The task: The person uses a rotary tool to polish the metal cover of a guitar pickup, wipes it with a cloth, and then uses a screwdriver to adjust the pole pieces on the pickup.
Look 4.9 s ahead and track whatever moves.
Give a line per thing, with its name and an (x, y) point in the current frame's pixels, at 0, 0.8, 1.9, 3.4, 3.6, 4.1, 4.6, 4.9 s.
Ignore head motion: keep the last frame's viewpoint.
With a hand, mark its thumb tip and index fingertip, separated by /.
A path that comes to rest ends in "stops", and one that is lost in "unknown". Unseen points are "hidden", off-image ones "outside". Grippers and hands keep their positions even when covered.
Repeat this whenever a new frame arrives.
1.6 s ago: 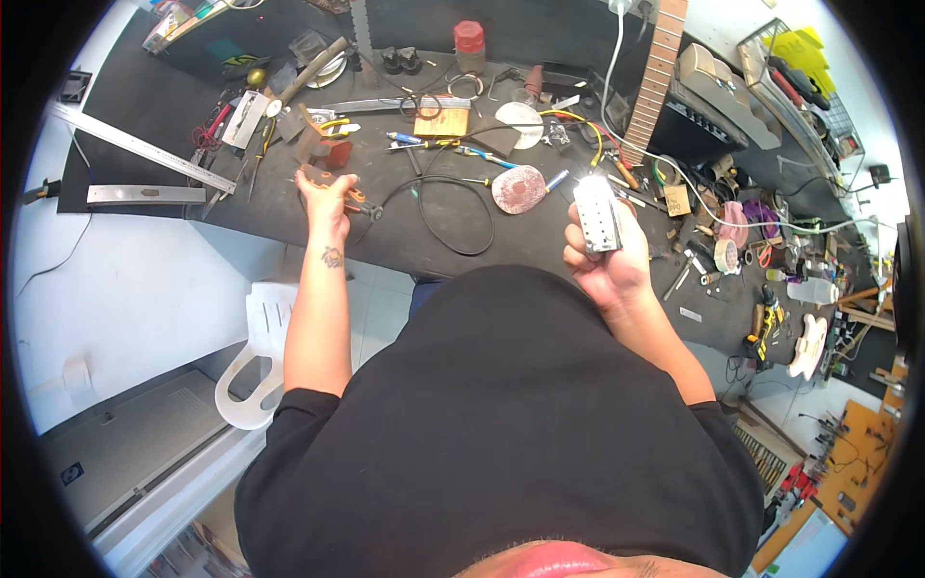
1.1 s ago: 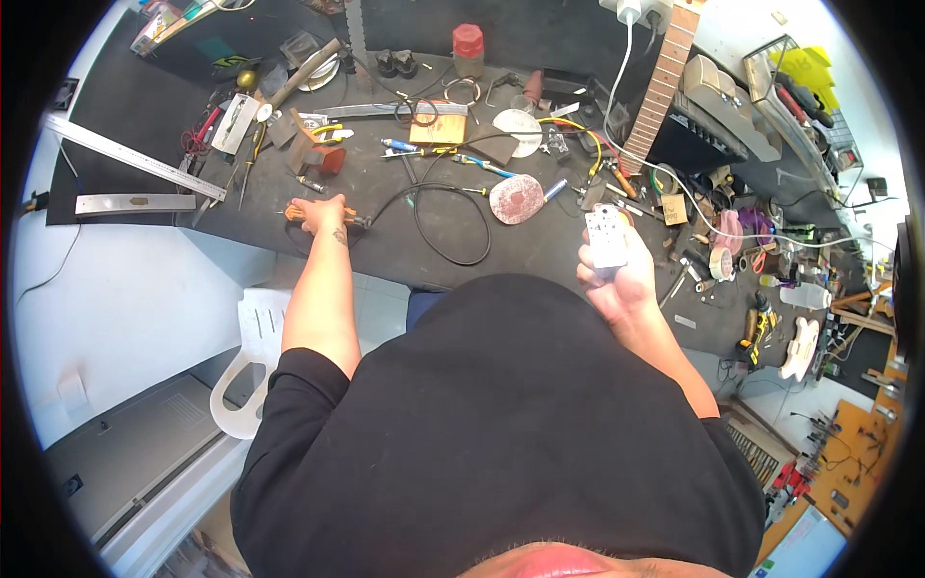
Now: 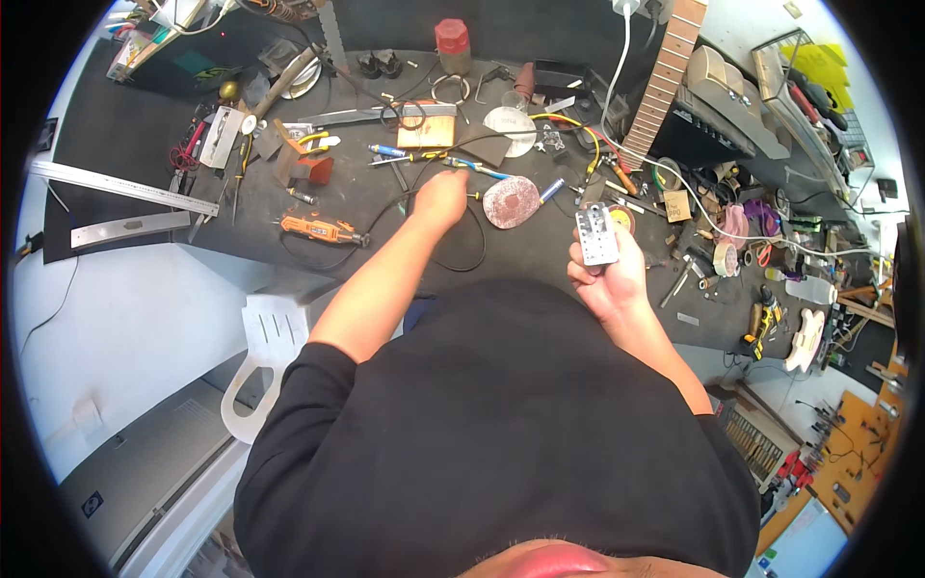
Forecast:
shiny metal guitar plate with holes: (597, 236) (592, 237) (579, 246) (561, 259) (560, 255) (601, 244) (528, 224) (504, 206)
small blue-handled brush: (481, 171) (506, 175) (573, 267) (543, 234) (535, 227) (415, 154) (405, 161) (405, 161)
left hand: (455, 185)/(456, 177) (494, 174)/(479, 163) (529, 247)/(536, 240) (513, 253)/(520, 250) (509, 254)/(515, 253) (397, 162)/(403, 148) (538, 196)/(556, 216) (508, 188)/(519, 199)
right hand: (608, 217)/(594, 217) (607, 216)/(594, 210) (598, 214)/(579, 210) (578, 226)/(556, 222) (574, 223)/(552, 222) (615, 221)/(600, 228) (567, 211)/(555, 225) (693, 232)/(696, 233)

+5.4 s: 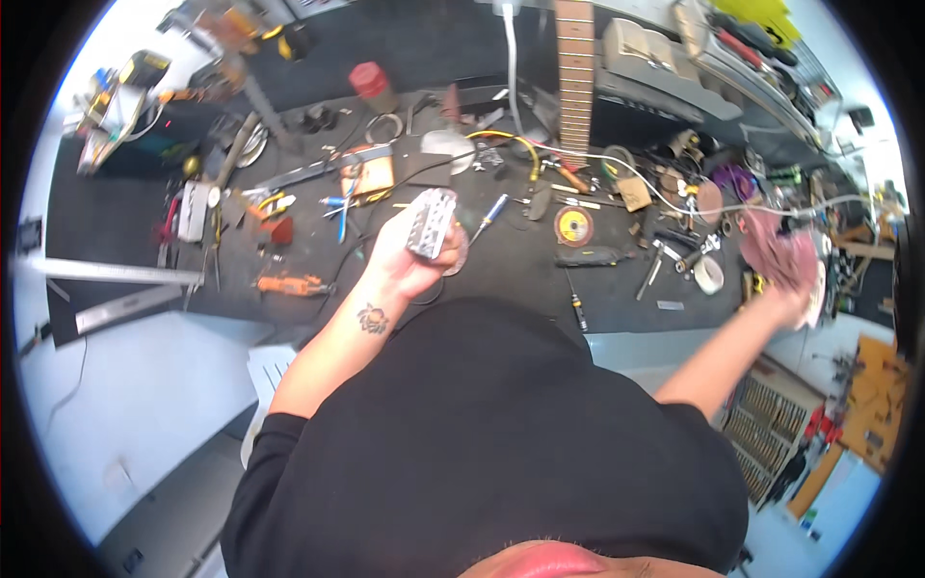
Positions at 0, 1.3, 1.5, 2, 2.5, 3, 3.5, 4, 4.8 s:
shiny metal guitar plate with holes: (431, 224) (366, 206) (353, 186) (350, 164) (334, 171) (340, 190) (337, 189) (322, 212) (310, 271)
pink cloth: (778, 253) (350, 285) (339, 272) (353, 229) (321, 249) (327, 208) (316, 302) (287, 335) (431, 372)
left hand: (424, 198)/(450, 201) (345, 165)/(370, 160) (342, 155)/(371, 145) (337, 156)/(366, 148) (325, 161)/(370, 152) (322, 152)/(341, 148) (322, 166)/(337, 162) (317, 182)/(342, 174) (318, 245)/(326, 249)
right hand: (809, 274)/(806, 268) (351, 285)/(378, 163) (352, 302)/(372, 185) (340, 304)/(356, 178) (336, 322)/(340, 193) (320, 290)/(348, 162) (316, 297)/(342, 163) (359, 303)/(345, 271) (510, 231)/(476, 231)

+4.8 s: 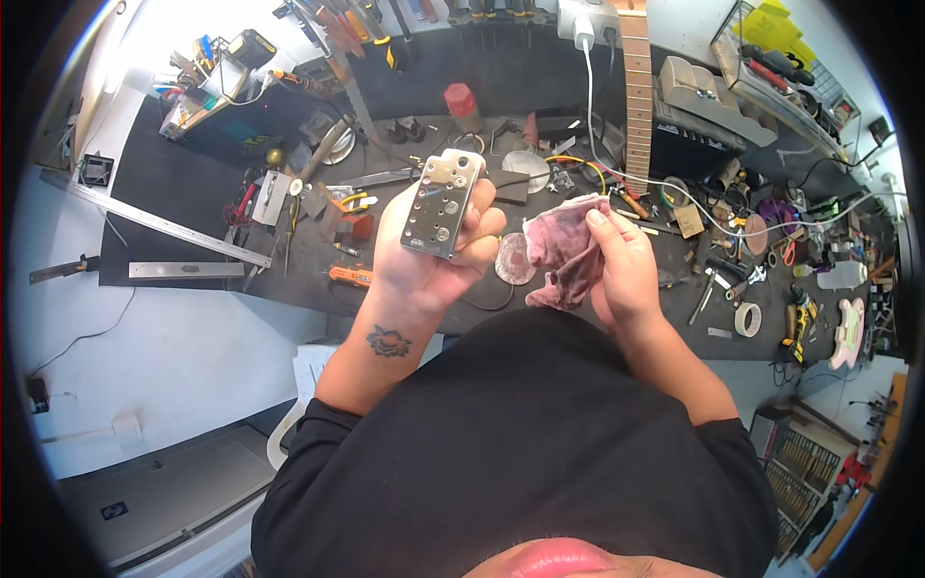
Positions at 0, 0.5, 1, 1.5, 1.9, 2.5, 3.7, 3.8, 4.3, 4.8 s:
shiny metal guitar plate with holes: (441, 204) (463, 217) (482, 227) (480, 242) (472, 251) (463, 261) (502, 280) (505, 284) stops
pink cloth: (564, 251) (574, 188) (541, 193) (491, 205) (486, 214) (463, 211) (532, 254) (534, 256) (532, 245) (526, 245)
left hand: (452, 183)/(460, 186) (468, 189)/(488, 197) (487, 204)/(498, 217) (488, 202)/(512, 213) (486, 197)/(511, 203) (480, 197)/(504, 196) (527, 239)/(549, 256) (522, 236)/(544, 252) (523, 222)/(545, 225) (513, 228)/(534, 220)
right hand: (597, 210)/(569, 210) (618, 143)/(586, 130) (573, 164)/(538, 155) (517, 243)/(510, 225) (504, 262)/(500, 246) (508, 243)/(489, 236) (532, 250)/(540, 242) (533, 253)/(544, 246) (529, 241)/(545, 237) (531, 248)/(540, 236)

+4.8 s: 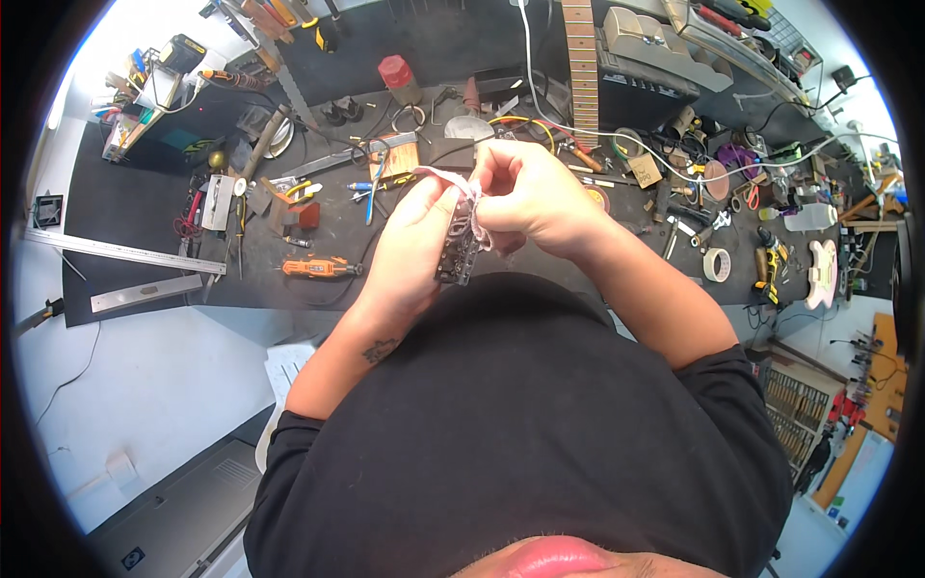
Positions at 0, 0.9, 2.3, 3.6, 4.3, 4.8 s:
shiny metal guitar plate with holes: (458, 250) (441, 245) (408, 247) (405, 261) hidden hidden
pink cloth: (470, 207) (461, 210) (535, 214) (503, 239) (421, 218) (378, 248)
left hand: (454, 190)/(476, 180) (439, 183)/(461, 182) (411, 192)/(454, 200) (402, 204)/(444, 215) (429, 187)/(458, 193) (417, 211)/(433, 220)
right hand: (475, 209)/(485, 194) (458, 205)/(472, 196) (560, 162)/(540, 170) (516, 199)/(504, 215) (444, 290)/(420, 235) (414, 277)/(401, 260)

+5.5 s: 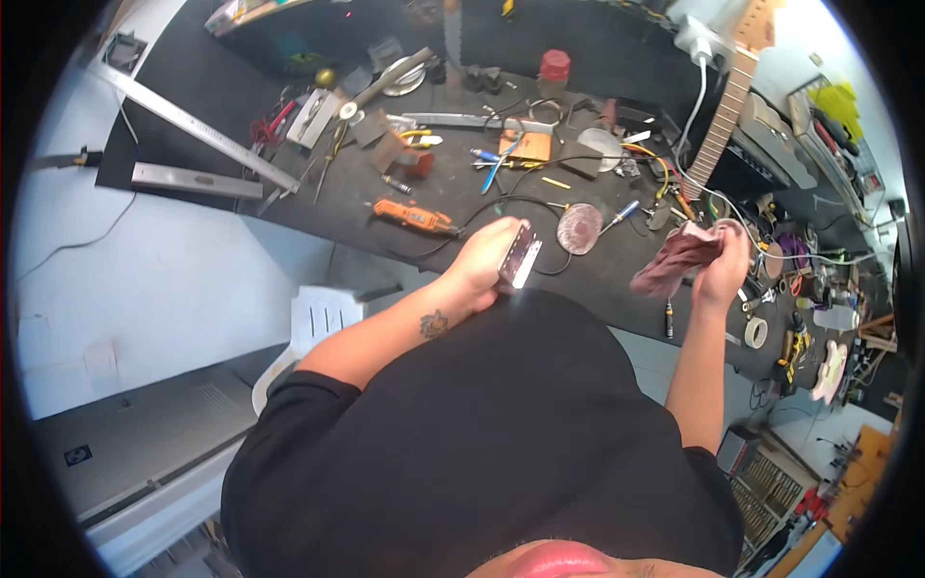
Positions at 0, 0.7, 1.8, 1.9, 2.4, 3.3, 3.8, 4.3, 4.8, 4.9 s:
shiny metal guitar plate with holes: (520, 257) (543, 310) (730, 460) (749, 459) (798, 467) (803, 471) stops
left hand: (522, 227)/(526, 236) (572, 289)/(580, 299) (737, 456)/(734, 462) (754, 456)/(751, 461) (801, 465)/(799, 469) stops
right hand: (726, 230)/(719, 219) (563, 316)/(582, 290) (685, 490)/(676, 493) (688, 492)/(681, 494) (734, 499)/(730, 499) (754, 483)/(753, 485) (748, 485)/(745, 487) stops

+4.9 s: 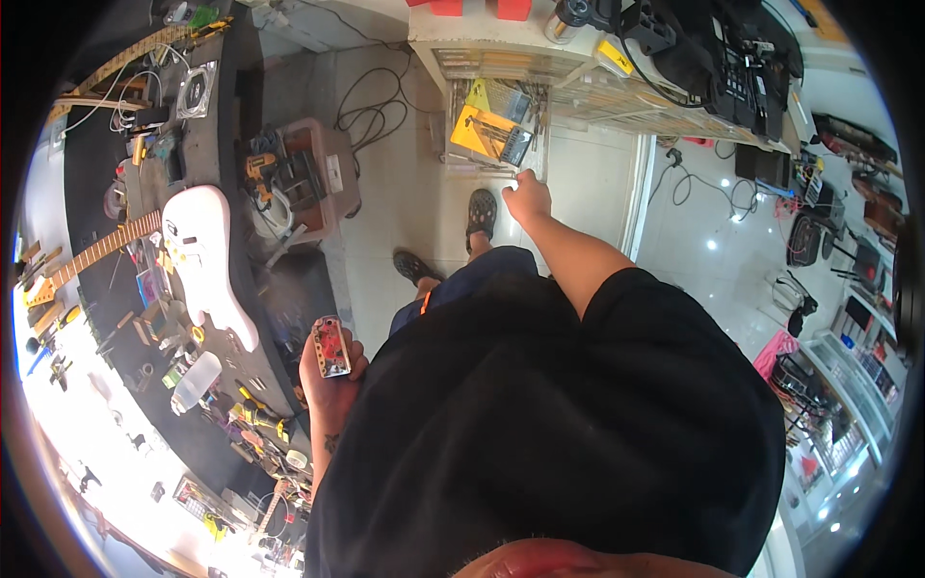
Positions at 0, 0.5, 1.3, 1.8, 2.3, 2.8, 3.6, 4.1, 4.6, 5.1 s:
shiny metal guitar plate with holes: (331, 347) (341, 353) (351, 353) (346, 378) (342, 391) (340, 391) (363, 374) (365, 370) (364, 363) (361, 364)
left hand: (320, 324)/(333, 333) (326, 331)/(344, 335) (336, 332)/(351, 337) (334, 356)/(346, 360) (331, 373)/(343, 379) (329, 373)/(339, 380) (345, 354)/(360, 363) (347, 350)/(364, 357) stops
right hand: (508, 189)/(521, 179) (508, 132)/(516, 111) (473, 176)/(476, 190) (504, 168)/(498, 169) (504, 168)/(499, 169) (500, 169)/(493, 178) (508, 140)/(507, 110) (486, 231)/(484, 213) (496, 220)/(505, 188) (492, 207)/(501, 185)

